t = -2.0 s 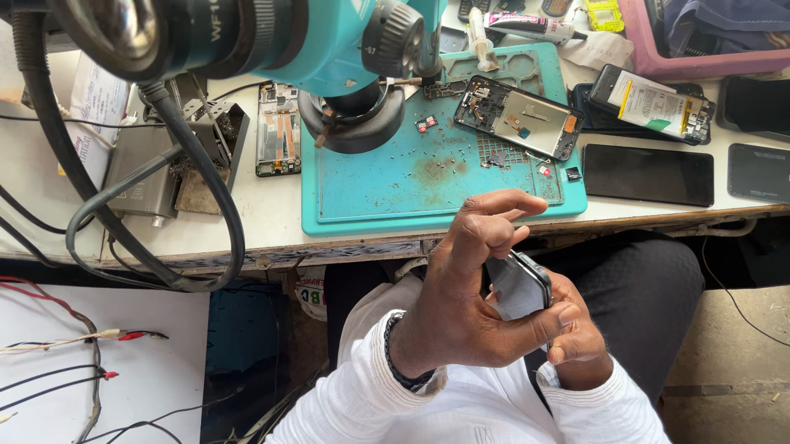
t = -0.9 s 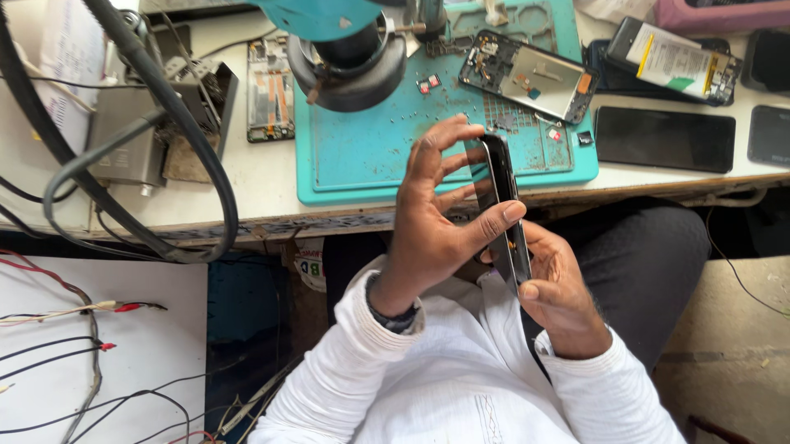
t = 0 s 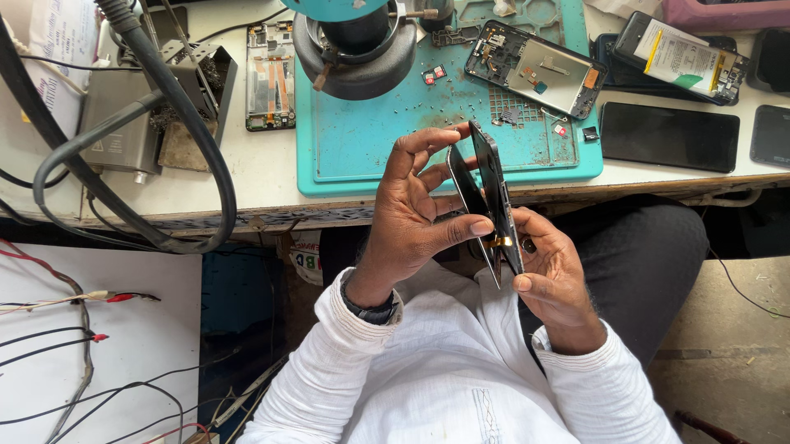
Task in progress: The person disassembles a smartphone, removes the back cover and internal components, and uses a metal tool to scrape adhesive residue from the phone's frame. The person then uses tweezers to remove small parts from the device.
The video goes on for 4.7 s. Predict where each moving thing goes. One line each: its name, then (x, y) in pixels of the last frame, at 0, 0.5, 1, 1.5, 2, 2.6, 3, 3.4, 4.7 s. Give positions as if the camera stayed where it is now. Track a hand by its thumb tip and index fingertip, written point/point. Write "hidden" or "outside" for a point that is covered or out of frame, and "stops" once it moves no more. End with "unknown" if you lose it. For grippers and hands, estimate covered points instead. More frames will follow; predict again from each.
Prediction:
phone display panel with orange flex cable: (473, 212) (437, 202) (433, 195) (434, 184) (481, 214) (487, 209) (502, 240) (514, 247) (517, 271)
black and silver phone frame: (496, 197) (479, 189) (518, 180) (547, 179) (544, 179) (536, 179) (534, 181) (537, 205) (529, 231)
purple-handled pry tool: hidden hidden hidden (491, 256) (516, 266) (481, 288) hidden hidden (602, 215)
left hand: (487, 228)/(454, 137) (444, 220)/(412, 132) (432, 218)/(412, 112) (386, 151)/(444, 124) (459, 168)/(490, 150) (473, 179)/(498, 164) (491, 241)/(515, 220) (513, 272)/(531, 228) (505, 284)/(525, 248)
right hand: (518, 280)/(498, 212) (506, 266)/(482, 205) (510, 277)/(498, 206) (549, 279)/(515, 211) (588, 234)/(534, 222) (557, 227)/(509, 215) (571, 215)/(595, 177) (547, 230)/(569, 192) (561, 289)/(576, 251)

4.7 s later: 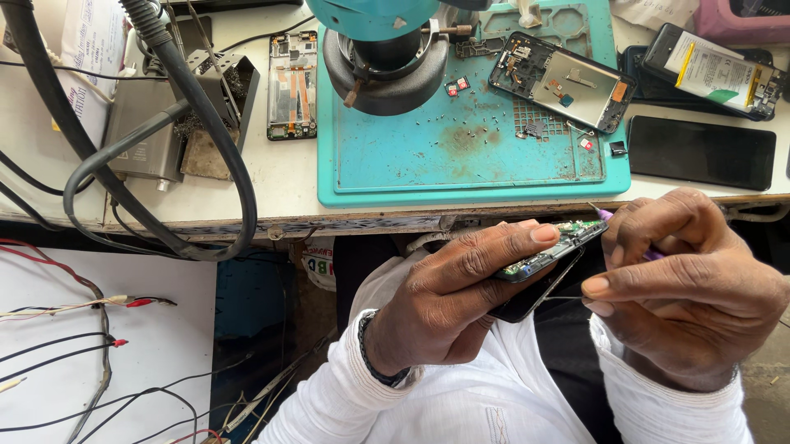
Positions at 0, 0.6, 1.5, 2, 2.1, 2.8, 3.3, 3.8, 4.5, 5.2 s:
phone display panel with orange flex cable: (539, 289) (540, 284) (414, 277) (430, 262) (448, 250) (475, 252) (510, 249) outside outside hidden
black and silver phone frame: (553, 249) (553, 244) (452, 252) (470, 234) (493, 226) (523, 204) (530, 184) (554, 225) (479, 233) (506, 189)
purple-handled pry tool: (630, 237) (634, 238) hidden hidden hidden hidden hidden outside outside outside
thin black strip: (564, 297) (565, 299) (495, 153) (518, 151) stops
left hand: (527, 301)/(550, 266) (519, 290)/(551, 260) (394, 260)/(412, 247) (409, 238)/(426, 228) (421, 228)/(438, 217) (442, 206)/(452, 187) (479, 217)/(491, 199) (501, 244)/(484, 144) (459, 178)/(467, 159) (469, 195)/(519, 169)
right hand: (586, 309)/(602, 271) (589, 310)/(607, 278) (511, 156)/(510, 146) (562, 181)/(579, 169) (568, 249)/(566, 227) (576, 256)/(557, 236) (525, 325)/(522, 310) outside outside outside

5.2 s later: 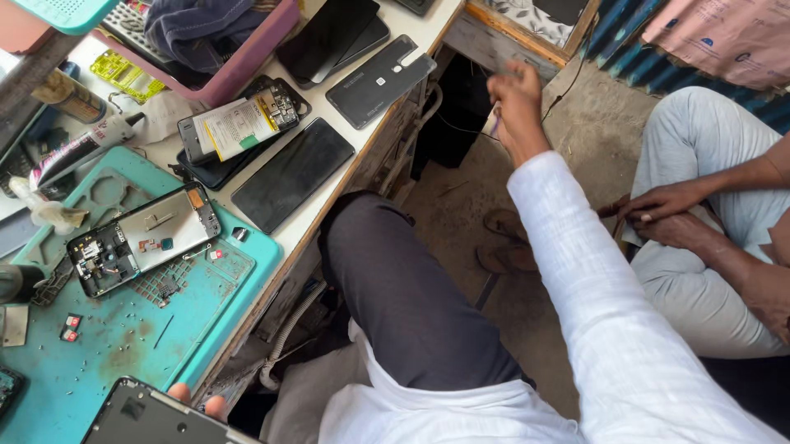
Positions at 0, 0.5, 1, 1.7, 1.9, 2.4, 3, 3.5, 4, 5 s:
black and silver phone frame: (160, 422) outside outside outside outside outside outside outside (209, 417) (213, 412)
purple-handled pry tool: (496, 120) (482, 208) (290, 79) hidden hidden hidden hidden hidden (85, 343) (85, 343)
black microscope ring light: outside outside outside outside outside outside outside (13, 436) (43, 420) hidden
left hand: outside/(148, 402) outside/(146, 437) outside outside/(181, 415) outside/(177, 429) outside/(194, 425) outside/(180, 419) outside/(173, 417) outside unknown
right hand: (494, 79)/(507, 60) (466, 171)/(469, 160) (306, 83)/(291, 53) (202, 421)/(179, 399) (175, 398)/(162, 388) outside (35, 426)/outside (114, 401)/(84, 360) (265, 421)/(256, 412) (264, 418)/(252, 411)

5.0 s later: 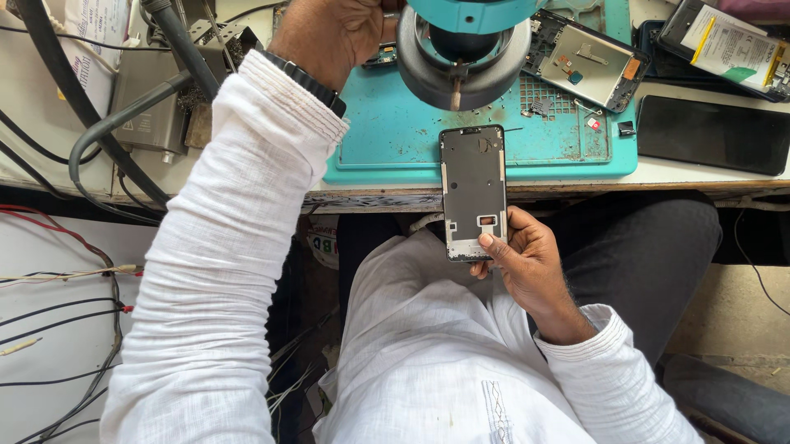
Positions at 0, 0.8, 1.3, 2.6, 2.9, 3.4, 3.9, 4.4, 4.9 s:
black and silver phone frame: (474, 192) (476, 176) (540, 160) (556, 138) stops
black microscope ring light: hidden (450, 116) (433, 113) (469, 71) (468, 67) (463, 68) (466, 65) (474, 68) (476, 71)
right hand: (486, 236)/(476, 221) (480, 213)/(474, 198) (571, 198)/(550, 178) (598, 37)/(587, 47) outside/(557, 6) (558, 11)/(562, 18) outside/(547, 16) (478, 118)/(467, 105) (480, 116)/(465, 109)

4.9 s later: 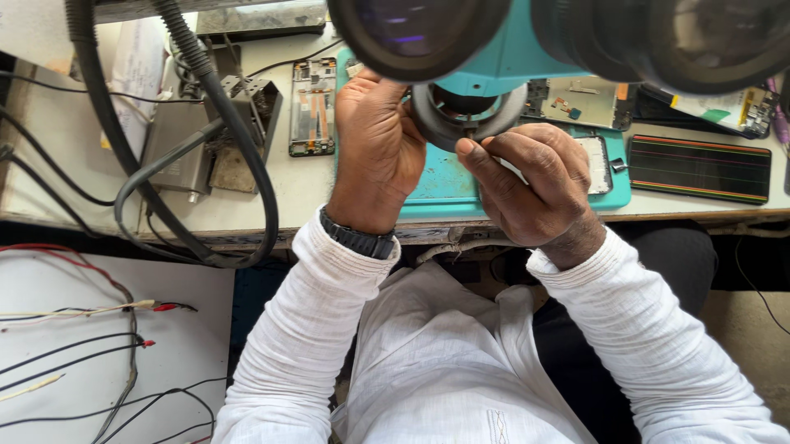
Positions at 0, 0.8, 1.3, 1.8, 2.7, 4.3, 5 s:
black and silver phone frame: (595, 165) (595, 165) (562, 161) (470, 189) (496, 204) (509, 215) (486, 216)
left hand: (405, 57)/(415, 50) (411, 57)/(473, 43) (386, 140)/(449, 128) (454, 194)/(468, 186) (491, 206)/(502, 203) (393, 36)/(403, 37) outside
right hand: (472, 148)/(458, 142) (559, 212)/(556, 133) (564, 202)/(570, 134) (489, 235)/(518, 170) (544, 227)/(539, 203) (559, 213)/(547, 197) (549, 205)/(539, 200)

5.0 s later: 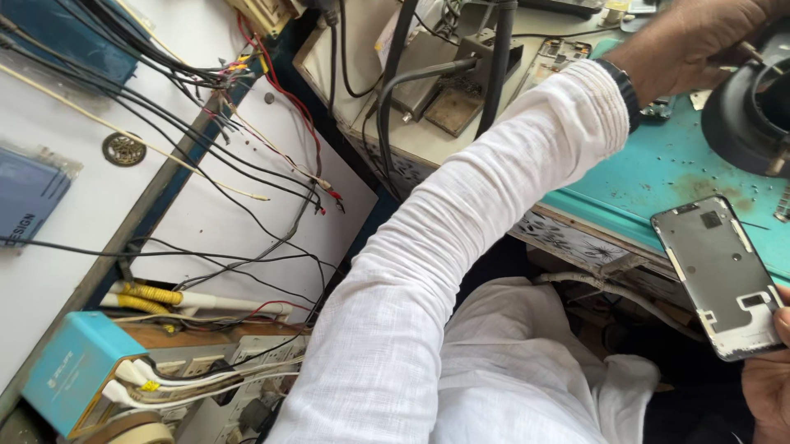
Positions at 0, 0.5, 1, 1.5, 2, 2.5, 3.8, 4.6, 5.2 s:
black and silver phone frame: (720, 276) (724, 285) (725, 279) (666, 258) (663, 252) (668, 266) (700, 276) (713, 285) (689, 291)
left hand: outside outside outside (661, 263)/(664, 254) (652, 259)/(663, 251) (662, 285)/(672, 268) (692, 299)/(690, 223) (685, 237)/(757, 274) (675, 240)/(728, 270)
right hand: (778, 311)/(765, 299) outside outside/(786, 302) (700, 308)/(710, 286) (693, 310)/(699, 285) (685, 324)/(694, 307) (708, 338)/(728, 323) outside outside

